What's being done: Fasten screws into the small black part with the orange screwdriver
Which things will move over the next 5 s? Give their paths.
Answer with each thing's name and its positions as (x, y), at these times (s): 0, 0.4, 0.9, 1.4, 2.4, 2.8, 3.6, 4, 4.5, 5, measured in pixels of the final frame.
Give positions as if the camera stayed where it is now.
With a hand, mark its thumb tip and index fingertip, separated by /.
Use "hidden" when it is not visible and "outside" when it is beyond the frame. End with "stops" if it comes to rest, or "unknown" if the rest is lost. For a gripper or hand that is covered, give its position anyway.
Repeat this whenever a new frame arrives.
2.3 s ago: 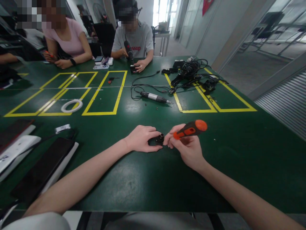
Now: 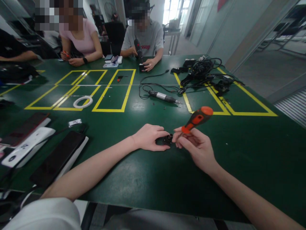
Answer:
orange and black screwdriver: (195, 120) (196, 123) (194, 122) (195, 125) (194, 129) (201, 122) (194, 127) (194, 132) (197, 123) (203, 127)
right hand: (178, 137)/(175, 135) (178, 135)/(175, 138) (178, 135)/(174, 137) (174, 137)/(176, 138) (176, 137)/(176, 141) (176, 134)/(181, 134) (173, 138)/(175, 139) (174, 140)/(175, 139) (176, 135)/(179, 137) (176, 136)/(179, 142)

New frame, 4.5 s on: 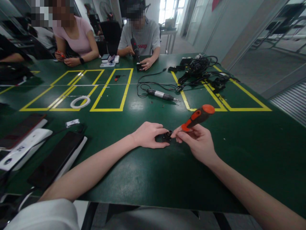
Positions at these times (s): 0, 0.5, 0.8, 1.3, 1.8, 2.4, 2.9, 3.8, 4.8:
orange and black screwdriver: (195, 119) (201, 123) (197, 120) (194, 125) (198, 138) (198, 121) (194, 118) (192, 116) (195, 115)
right hand: (176, 132)/(178, 134) (175, 133)/(178, 138) (175, 132)/(176, 131) (173, 137)/(176, 135) (177, 139)/(172, 141) (178, 131)/(180, 138) (177, 131)/(180, 141) (172, 132)/(183, 145) (175, 133)/(172, 139)

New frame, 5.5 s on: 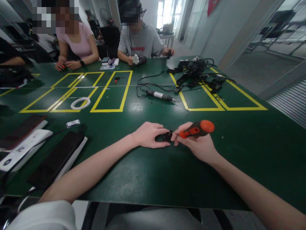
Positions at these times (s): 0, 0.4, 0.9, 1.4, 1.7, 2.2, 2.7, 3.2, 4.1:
orange and black screwdriver: (193, 130) (196, 120) (192, 125) (193, 119) (191, 116) (197, 113) (195, 118) (196, 117) (196, 119)
right hand: (175, 138)/(176, 136) (178, 133)/(176, 131) (176, 134)/(174, 133) (176, 132)/(177, 134) (180, 133)/(174, 129) (179, 132)/(177, 131) (176, 133)/(179, 131) (180, 131)/(176, 134) (180, 131)/(176, 134)

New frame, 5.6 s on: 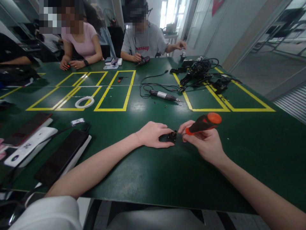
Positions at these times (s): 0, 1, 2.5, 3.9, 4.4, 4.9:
orange and black screwdriver: (200, 125) (200, 118) (203, 119) (202, 123) (210, 119) (210, 120)
right hand: (180, 135)/(182, 135) (184, 133)/(181, 133) (181, 131)/(183, 131) (181, 134)/(181, 135) (182, 130)/(186, 134) (186, 131)/(185, 134)

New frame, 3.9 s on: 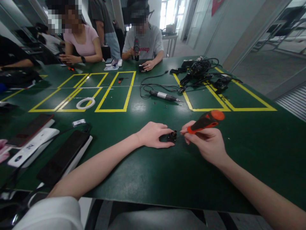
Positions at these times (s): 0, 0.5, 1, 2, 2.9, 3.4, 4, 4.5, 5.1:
orange and black screwdriver: (202, 123) (211, 119) (210, 120) (207, 121) (208, 123) (209, 123) (204, 120) (203, 120) (201, 117)

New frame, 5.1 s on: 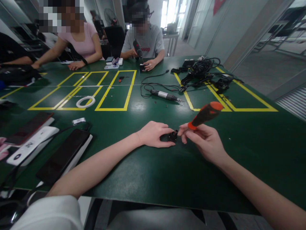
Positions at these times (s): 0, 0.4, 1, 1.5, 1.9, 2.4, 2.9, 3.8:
orange and black screwdriver: (202, 116) (201, 116) (202, 116) (206, 123) (209, 120) (207, 123) (205, 121) (204, 126)

